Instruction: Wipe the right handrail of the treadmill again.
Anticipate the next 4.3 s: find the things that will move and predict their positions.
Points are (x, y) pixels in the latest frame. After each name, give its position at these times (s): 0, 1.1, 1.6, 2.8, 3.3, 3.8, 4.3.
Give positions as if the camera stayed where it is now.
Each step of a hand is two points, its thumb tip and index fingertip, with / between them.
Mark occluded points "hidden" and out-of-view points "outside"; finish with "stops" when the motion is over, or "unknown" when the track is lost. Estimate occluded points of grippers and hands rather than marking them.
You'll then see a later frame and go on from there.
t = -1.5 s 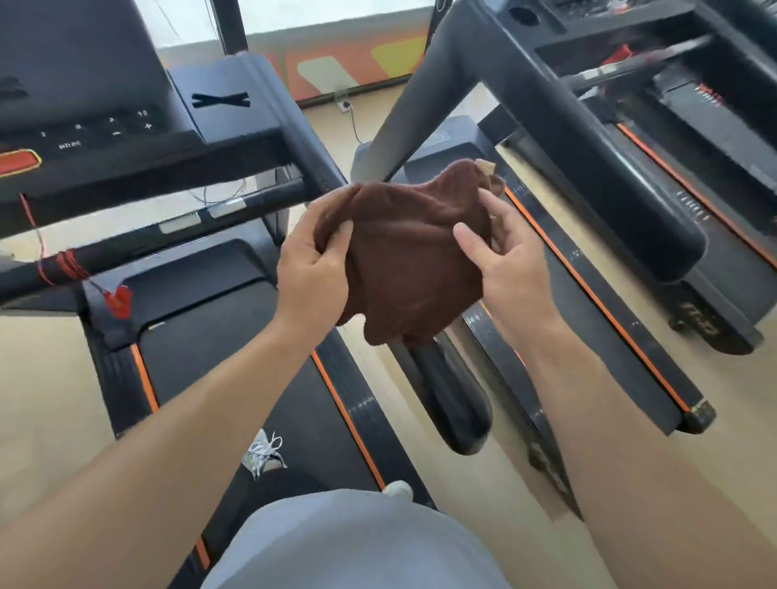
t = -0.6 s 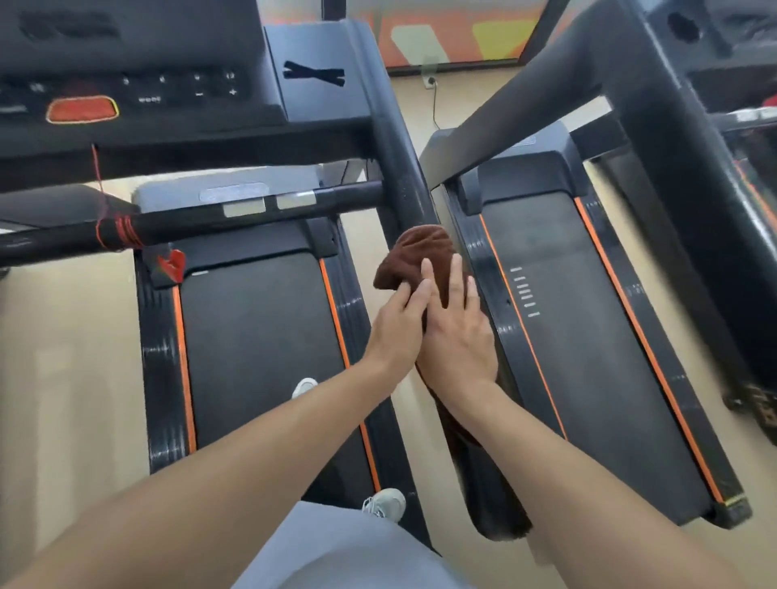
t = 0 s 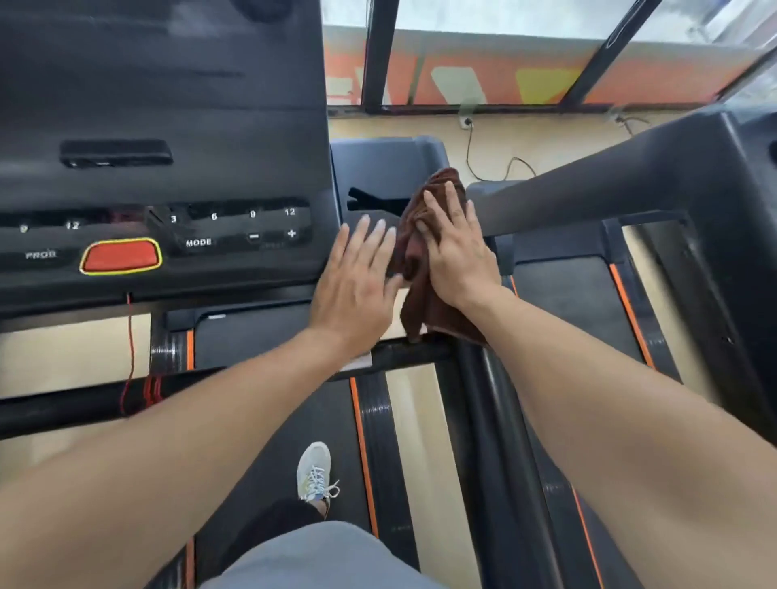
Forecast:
brown cleaning cloth: (431, 257) (448, 320) outside (483, 403) (529, 578) outside outside
left hand: (396, 273)/(384, 231) (433, 402)/(431, 354) outside/(493, 549) (471, 349)/(454, 363) (526, 539)/(463, 499) outside outside
right hand: (424, 226)/(425, 191) (437, 351)/(486, 283) outside/(568, 588) (459, 423)/(493, 334) outside/(548, 523) outside outside

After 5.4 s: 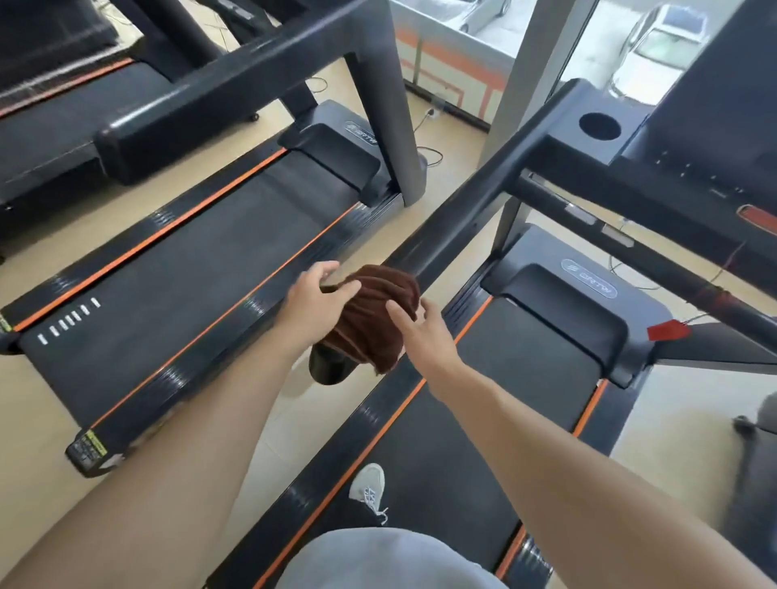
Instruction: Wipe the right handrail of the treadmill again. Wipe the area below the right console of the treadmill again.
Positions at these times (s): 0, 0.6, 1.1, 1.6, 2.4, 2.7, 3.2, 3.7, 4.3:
brown cleaning cloth: (370, 316) (406, 279) (467, 213) (464, 213) (344, 335) (336, 358) (643, 413) outside outside
left hand: (356, 279)/(342, 267) (412, 229)/(404, 235) (477, 166)/(470, 176) (468, 175)/(457, 186) (322, 332)/(317, 309) (338, 373)/(307, 350) (632, 410)/(611, 388) outside outside
right hand: (390, 302)/(410, 300) (413, 240)/(417, 270) (479, 168)/(474, 214) (464, 173)/(482, 213) (347, 323)/(384, 320) (363, 357)/(355, 353) (654, 433)/(668, 396) outside outside

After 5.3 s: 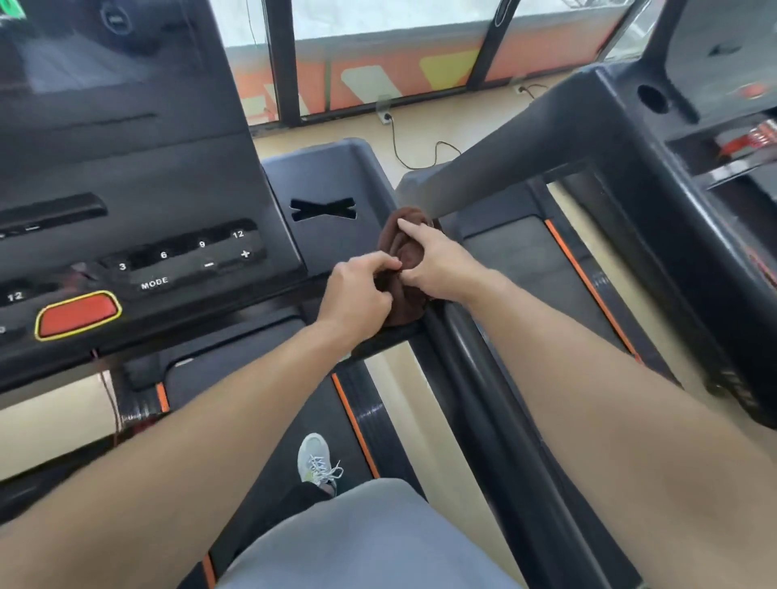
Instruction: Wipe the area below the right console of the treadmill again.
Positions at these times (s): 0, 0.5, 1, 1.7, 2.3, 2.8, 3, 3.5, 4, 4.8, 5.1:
brown cleaning cloth: (407, 265) (466, 382) (537, 535) outside outside outside outside outside (760, 344) (662, 205) (712, 265)
left hand: (380, 295)/(401, 264) (442, 428)/(458, 396) (489, 566)/(515, 534) outside outside outside outside outside (726, 329)/(692, 330) (666, 189)/(635, 188) (717, 264)/(682, 261)
right hand: (400, 272)/(401, 219) (464, 410)/(461, 338) (535, 576)/(543, 503) outside outside outside outside outside outside (686, 181)/(646, 210) (736, 255)/(712, 234)

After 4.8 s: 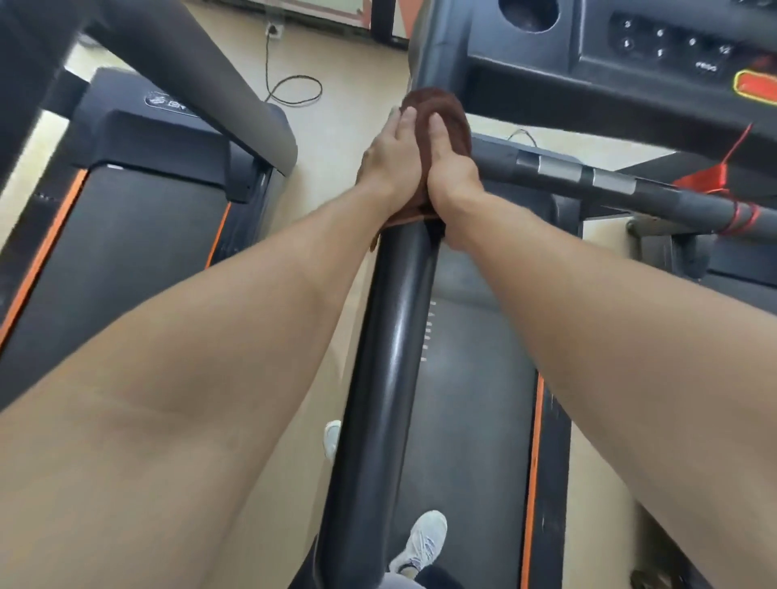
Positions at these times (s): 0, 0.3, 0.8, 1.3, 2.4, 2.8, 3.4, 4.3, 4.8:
brown cleaning cloth: (424, 158) (404, 266) (368, 527) (379, 480) (472, 14) outside outside (507, 68) (538, 77)
left hand: (404, 114)/(399, 113) (374, 249)/(375, 238) (323, 519)/(320, 465) (324, 487)/(342, 457) outside/(432, 9) outside outside (472, 24)/(423, 7) (473, 33)/outside
right hand: (431, 112)/(422, 167) (408, 251)/(448, 229) (380, 527)/(406, 455) (368, 502)/(376, 427) (474, 5)/outside outside outside (531, 52)/(500, 32) (538, 55)/(502, 13)

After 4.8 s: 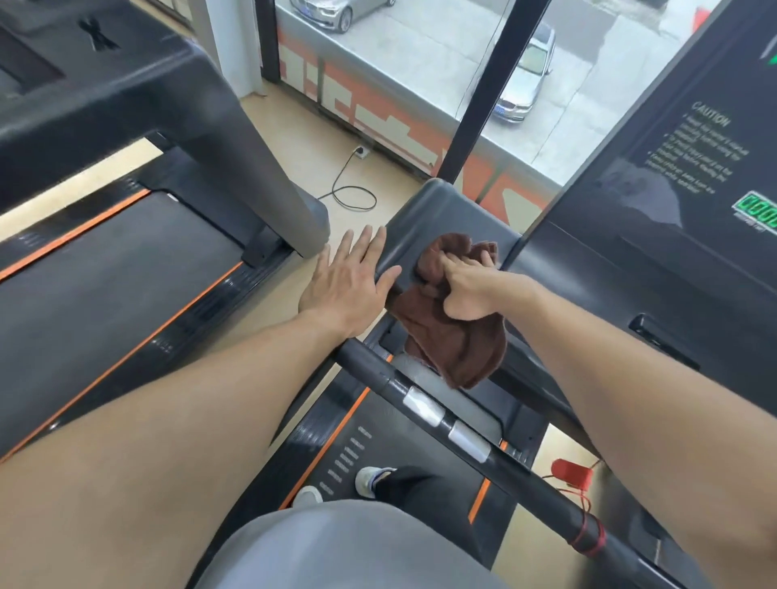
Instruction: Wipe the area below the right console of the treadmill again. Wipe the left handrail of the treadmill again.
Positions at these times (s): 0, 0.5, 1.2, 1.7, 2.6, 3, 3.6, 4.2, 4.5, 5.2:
brown cleaning cloth: (452, 313) (458, 316) (430, 353) (427, 391) (390, 386) (413, 383) (413, 415) (449, 432) (387, 377) (441, 446)
left hand: (393, 265)/(377, 224) (391, 270)/(380, 229) (391, 272)/(380, 286) (398, 364)/(392, 354) (346, 395)/(345, 415) (333, 401)/(340, 435) (345, 419)/(347, 371) (433, 374)/(418, 386) (348, 311)/(339, 276) (349, 305)/(325, 277)
right hand: (450, 300)/(442, 252) (451, 293)/(456, 251) (447, 343)/(400, 319) (454, 347)/(437, 310) (390, 363)/(414, 366) (459, 323)/(489, 345) (407, 369)/(440, 368) (488, 401)/(505, 346) (351, 403)/(385, 345) (444, 465)/(451, 460)

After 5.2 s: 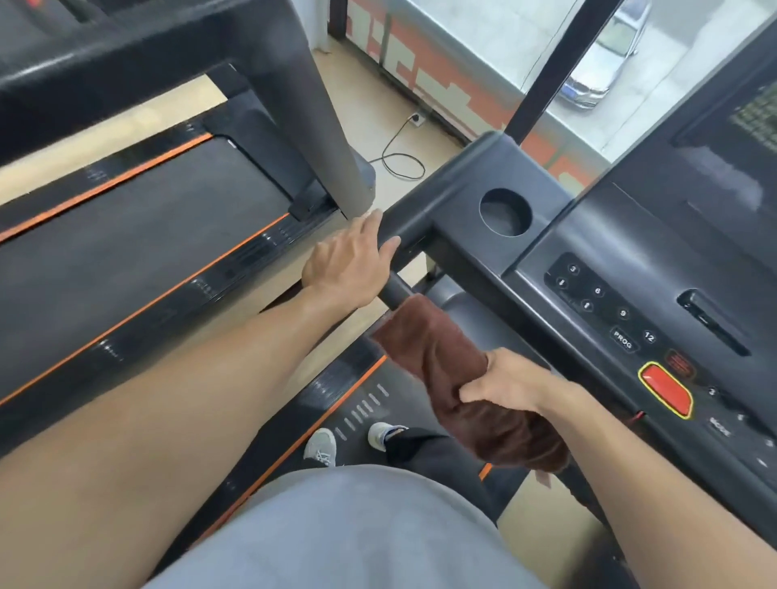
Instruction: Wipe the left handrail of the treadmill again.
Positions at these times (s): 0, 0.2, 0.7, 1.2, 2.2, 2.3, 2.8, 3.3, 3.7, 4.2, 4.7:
brown cleaning cloth: (461, 383) (443, 364) (448, 370) (391, 328) (394, 327) (403, 323) (510, 424) (509, 419) (424, 329) (426, 349) (502, 419)
left hand: (393, 236)/(374, 209) (389, 228)/(376, 207) (374, 215)/(373, 227) (370, 211)/(369, 237) (372, 214)/(377, 223) (387, 231)/(391, 213) (493, 442)/(527, 389) (462, 439)/(517, 385) (393, 340)/(411, 283) (399, 340)/(432, 278) (493, 436)/(528, 378)
right hand: (462, 400)/(470, 397) (412, 344)/(423, 328) (422, 356)/(436, 350) (390, 270)/(408, 271) (365, 302)/(403, 277) (376, 316)/(406, 282) (520, 426)/(526, 401) (510, 420)/(520, 406) (413, 316)/(422, 304) (414, 334)/(430, 315) (501, 432)/(524, 393)

